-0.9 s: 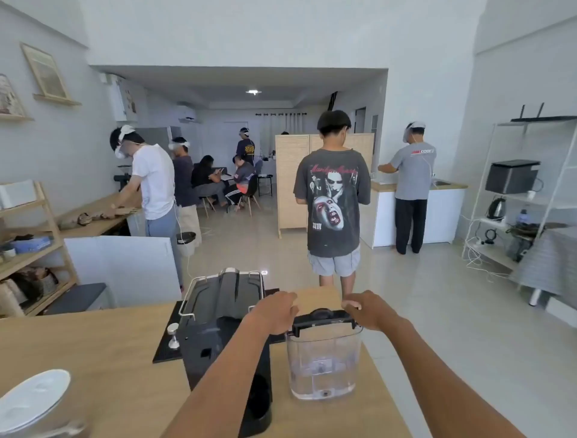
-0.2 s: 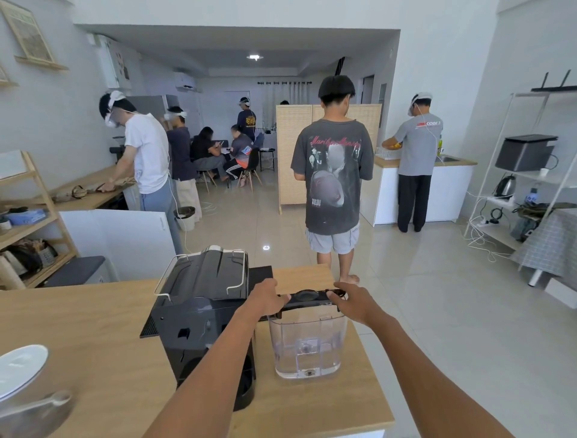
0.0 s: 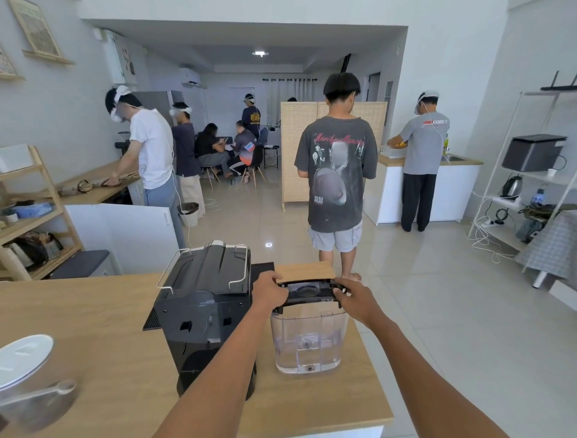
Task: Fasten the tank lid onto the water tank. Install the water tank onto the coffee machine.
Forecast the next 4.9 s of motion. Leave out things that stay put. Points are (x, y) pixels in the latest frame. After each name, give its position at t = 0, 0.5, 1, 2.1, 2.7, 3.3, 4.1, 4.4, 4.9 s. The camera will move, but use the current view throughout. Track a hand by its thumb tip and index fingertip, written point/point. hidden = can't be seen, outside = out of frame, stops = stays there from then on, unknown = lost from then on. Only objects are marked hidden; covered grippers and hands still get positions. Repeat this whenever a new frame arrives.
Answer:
black tank lid: (309, 292) (311, 299) (311, 304) (311, 306) (310, 306) (310, 306) (313, 285) (297, 277) (226, 296)
clear plastic water tank: (309, 337) (309, 337) (309, 337) (309, 337) (310, 344) (311, 344) (315, 330) (301, 325) (237, 349)
left hand: (285, 293)/(281, 280) (281, 294)/(287, 275) (295, 292)/(291, 283) (292, 314)/(291, 303) (298, 331)/(283, 297) (294, 331)/(275, 298) (293, 311)/(271, 275) (273, 310)/(248, 268) (197, 332)/(172, 288)
right hand: (338, 291)/(334, 284) (335, 285)/(330, 272) (337, 287)/(333, 286) (337, 310)/(333, 300) (338, 324)/(342, 296) (328, 331)/(342, 293) (330, 321)/(345, 273) (317, 315)/(335, 260) (249, 335)/(269, 278)

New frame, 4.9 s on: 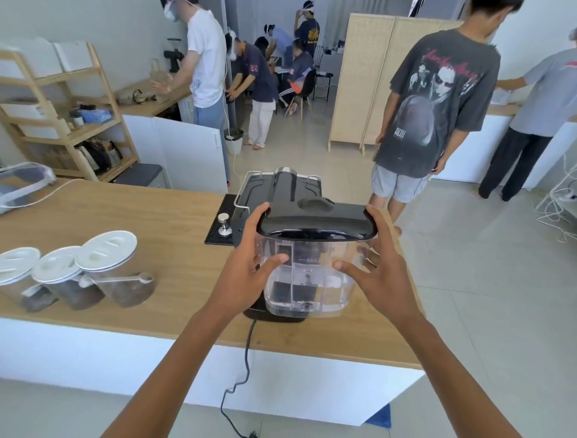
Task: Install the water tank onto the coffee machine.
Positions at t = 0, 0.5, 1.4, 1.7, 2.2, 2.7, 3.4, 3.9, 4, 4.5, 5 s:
black tank lid: (316, 221) (283, 232) (283, 237) (284, 235) (282, 237) (283, 238) (283, 242) (282, 239) (282, 240) (286, 240) (286, 240)
clear plastic water tank: (311, 274) (271, 279) (271, 277) (273, 275) (271, 275) (272, 276) (272, 280) (272, 280) (272, 281) (278, 281) (278, 281)
left hand: (286, 251)/(263, 203) (248, 257)/(229, 213) (250, 258)/(231, 221) (252, 257)/(232, 219) (250, 255)/(231, 219) (250, 256)/(228, 220) (250, 260)/(225, 224) (246, 268)/(223, 231) (245, 270)/(221, 233) (231, 299)/(222, 273) (232, 337)/(221, 316)
right hand: (335, 264)/(363, 211) (290, 268)/(322, 219) (292, 269)/(325, 227) (291, 265)/(329, 225) (288, 262)/(326, 227) (289, 265)/(328, 229) (289, 267)/(329, 236) (291, 271)/(332, 238) (289, 271)/(331, 238) (300, 301)/(322, 283) (295, 344)/(322, 324)

